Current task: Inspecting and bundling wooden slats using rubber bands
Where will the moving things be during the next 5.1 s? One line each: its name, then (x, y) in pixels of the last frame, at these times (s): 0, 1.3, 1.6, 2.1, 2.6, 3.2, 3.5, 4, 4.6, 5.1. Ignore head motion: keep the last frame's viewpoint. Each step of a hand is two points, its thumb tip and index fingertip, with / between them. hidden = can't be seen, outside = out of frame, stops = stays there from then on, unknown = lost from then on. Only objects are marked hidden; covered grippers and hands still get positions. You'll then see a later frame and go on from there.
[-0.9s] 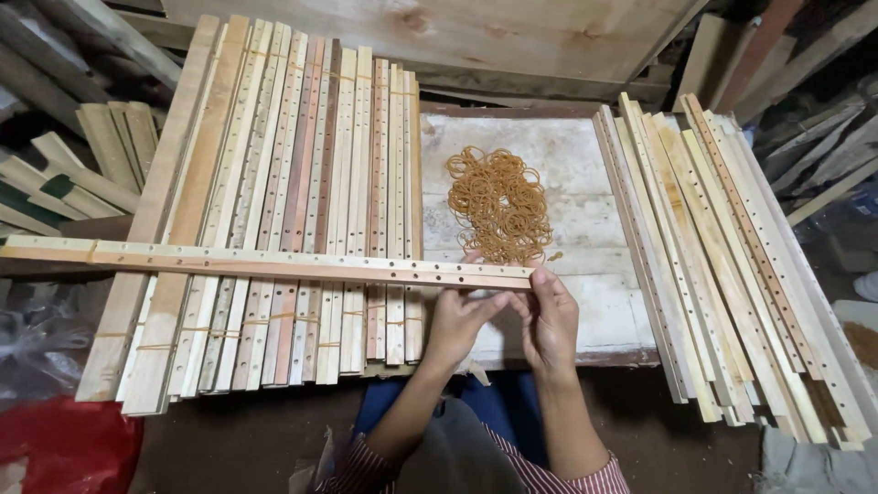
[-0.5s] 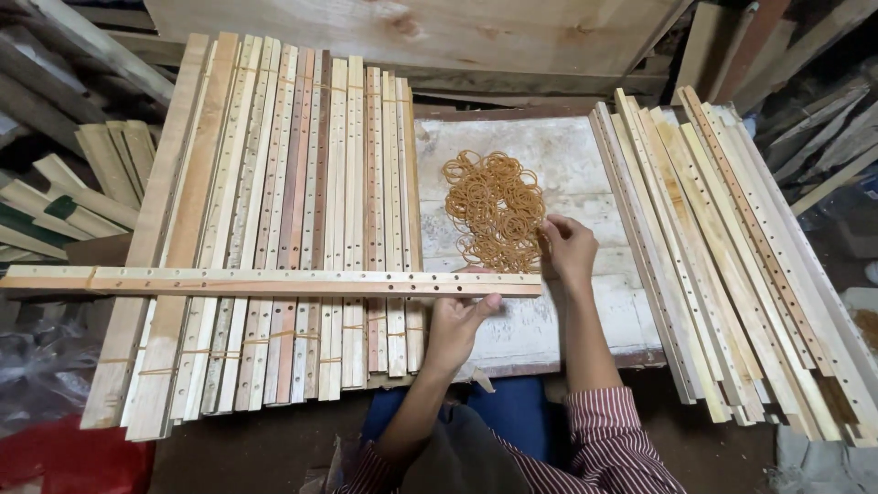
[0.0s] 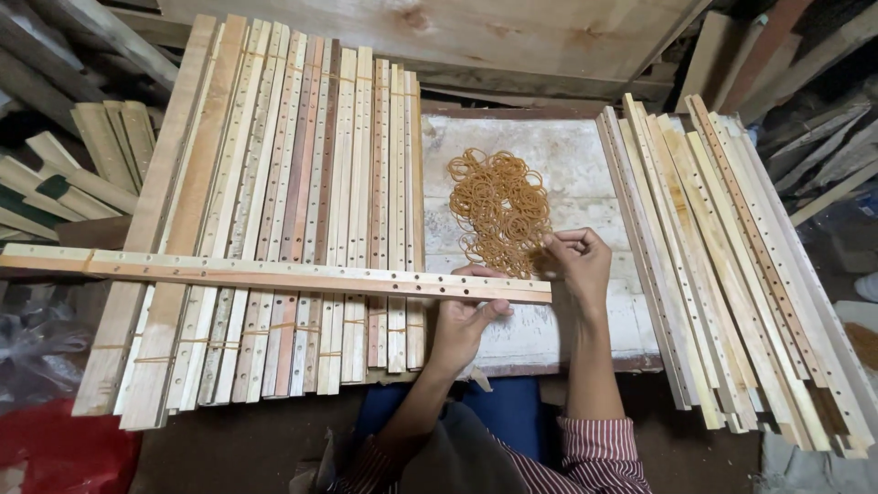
bundle of drilled wooden slats: (281, 274) (316, 282) (331, 264) (316, 213) (428, 179) (517, 197) (492, 199) (432, 210) (413, 211) (413, 210)
orange rubber band: (546, 244) (514, 296) (527, 289) (537, 337) (524, 348) hidden hidden hidden hidden hidden
left hand: (506, 300)/(490, 275) (507, 310)/(495, 285) (507, 301)/(497, 279) (523, 352)/(529, 325) (515, 304)/(501, 256) (527, 344)/(524, 309) (521, 344)/(517, 300) (445, 303)/(427, 269) (455, 324)/(423, 279) (453, 315)/(417, 285)
right hand: (539, 238)/(552, 237) (481, 337)/(496, 329) (567, 352)/(543, 408) (572, 353)/(548, 332) (531, 359)/(528, 333) (503, 368)/(488, 367) (498, 373)/(500, 349) (435, 334)/(451, 298) (416, 310)/(410, 286) (412, 319)/(419, 281)

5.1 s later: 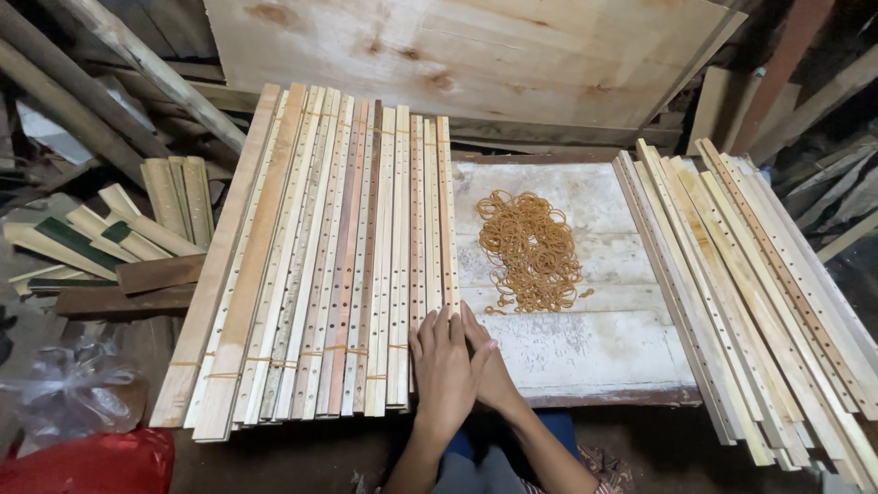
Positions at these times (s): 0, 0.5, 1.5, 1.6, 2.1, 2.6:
left hand: (494, 342)/(458, 313) (532, 353)/(504, 316) (696, 398)/(683, 373) (699, 396)/(680, 379) (684, 393)/(672, 386) (673, 391)/(667, 383)
right hand: (451, 348)/(457, 312) (479, 352)/(495, 307) (696, 407)/(717, 390) (693, 413)/(710, 399) (702, 402)/(706, 396) (681, 410)/(693, 403)

